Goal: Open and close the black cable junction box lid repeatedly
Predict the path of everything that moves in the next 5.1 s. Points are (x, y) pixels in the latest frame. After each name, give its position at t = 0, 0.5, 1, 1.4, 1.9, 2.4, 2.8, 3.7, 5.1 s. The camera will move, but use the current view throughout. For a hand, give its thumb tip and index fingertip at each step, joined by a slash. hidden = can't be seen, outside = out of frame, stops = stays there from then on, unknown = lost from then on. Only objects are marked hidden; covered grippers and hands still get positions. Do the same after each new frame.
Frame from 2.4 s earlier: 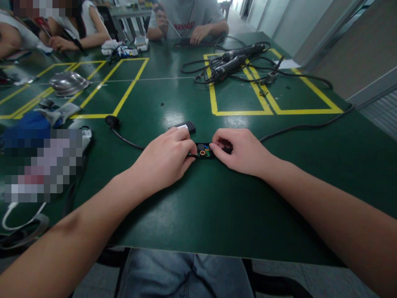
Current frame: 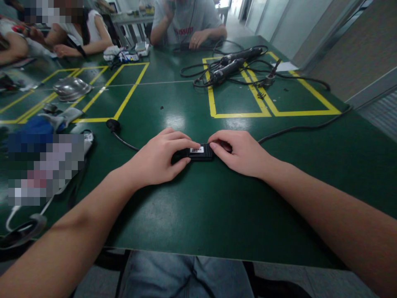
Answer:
black junction box lid with white label: (197, 151) (197, 150) (196, 150) (197, 150) (197, 150) (188, 135) (186, 137) (186, 137) (195, 149)
left hand: (188, 158)/(201, 149) (188, 155)/(199, 138) (179, 147)/(193, 141) (181, 148)/(193, 146) (187, 152)/(197, 144) (187, 138)/(187, 132) (184, 150)/(181, 149) (178, 151)/(179, 154) (192, 156)/(197, 145)
right hand: (210, 145)/(207, 150) (214, 145)/(206, 149) (212, 151)/(204, 150) (211, 149)/(199, 147) (210, 149)/(198, 147) (215, 147)/(203, 141) (210, 152)/(210, 155) (214, 147)/(215, 153) (221, 157)/(210, 145)

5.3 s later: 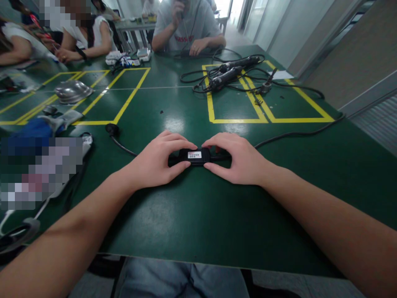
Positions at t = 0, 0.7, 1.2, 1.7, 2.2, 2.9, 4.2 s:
black junction box lid with white label: (195, 155) (196, 154) (178, 138) stops
left hand: (190, 162)/(197, 152) (191, 164)/(198, 152) (175, 146)/(173, 141) (184, 159)/(183, 158) (184, 151)/(185, 150) (180, 153)/(185, 145) (175, 146)/(174, 129)
right hand: (206, 164)/(202, 152) (201, 166)/(203, 154) (201, 165)/(199, 144) (209, 158)/(209, 160) (212, 152)/(214, 156) (210, 155)/(213, 158) (211, 154)/(215, 159)

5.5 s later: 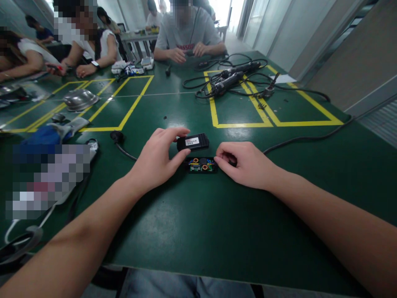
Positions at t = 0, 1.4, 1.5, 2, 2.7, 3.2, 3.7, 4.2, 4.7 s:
black junction box lid with white label: (192, 142) (201, 161) (201, 162) (201, 162) (186, 145) stops
left hand: (186, 150)/(189, 134) (196, 170)/(201, 160) (196, 170)/(200, 160) (198, 169)/(201, 158) (186, 154)/(183, 153) (188, 168)/(182, 169) stops
right hand: (216, 159)/(220, 164) (209, 161)/(202, 160) (209, 161)/(202, 160) (209, 159)/(203, 156) (211, 168)/(221, 164) stops

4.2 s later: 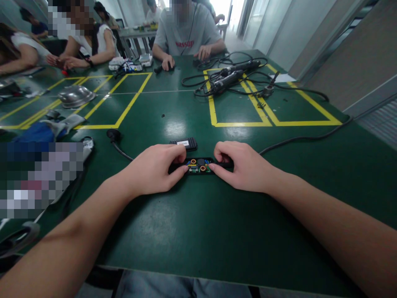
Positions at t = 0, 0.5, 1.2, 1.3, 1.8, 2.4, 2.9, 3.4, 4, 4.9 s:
black junction box lid with white label: (183, 143) (183, 143) (183, 143) (183, 143) (183, 143) (183, 143) (184, 144) (183, 145) (199, 160) (200, 163)
left hand: (185, 168)/(179, 169) (186, 168)/(180, 169) (186, 168)/(179, 169) (186, 168)/(179, 169) (185, 166)/(181, 167) (185, 163)/(180, 168) (187, 158)/(186, 148) (180, 150)/(184, 139) (196, 169)/(200, 155) (195, 173)/(201, 160)
right hand: (210, 166)/(221, 165) (210, 166)/(221, 165) (210, 166)/(221, 164) (210, 166)/(221, 164) (211, 164)/(220, 163) (212, 161)/(219, 165) (212, 161)/(218, 165) (211, 162)/(217, 165) (219, 153)/(214, 155) (211, 160)/(206, 161)

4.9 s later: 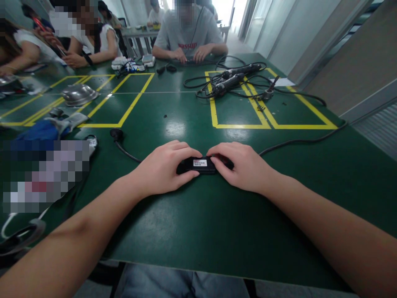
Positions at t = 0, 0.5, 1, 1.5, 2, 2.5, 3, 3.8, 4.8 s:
black junction box lid with white label: (200, 163) (190, 141) (185, 145) stops
left hand: (196, 172)/(201, 160) (186, 149)/(183, 145) (184, 152)/(181, 154) (187, 164)/(181, 167) (187, 164)/(183, 167) (184, 159)/(185, 164) (183, 160)/(185, 163) (183, 161)/(185, 165) (183, 161)/(187, 162)
right hand: (212, 160)/(206, 161) (216, 155)/(217, 160) (213, 167)/(216, 166) (214, 166)/(216, 166) (216, 155)/(212, 162) stops

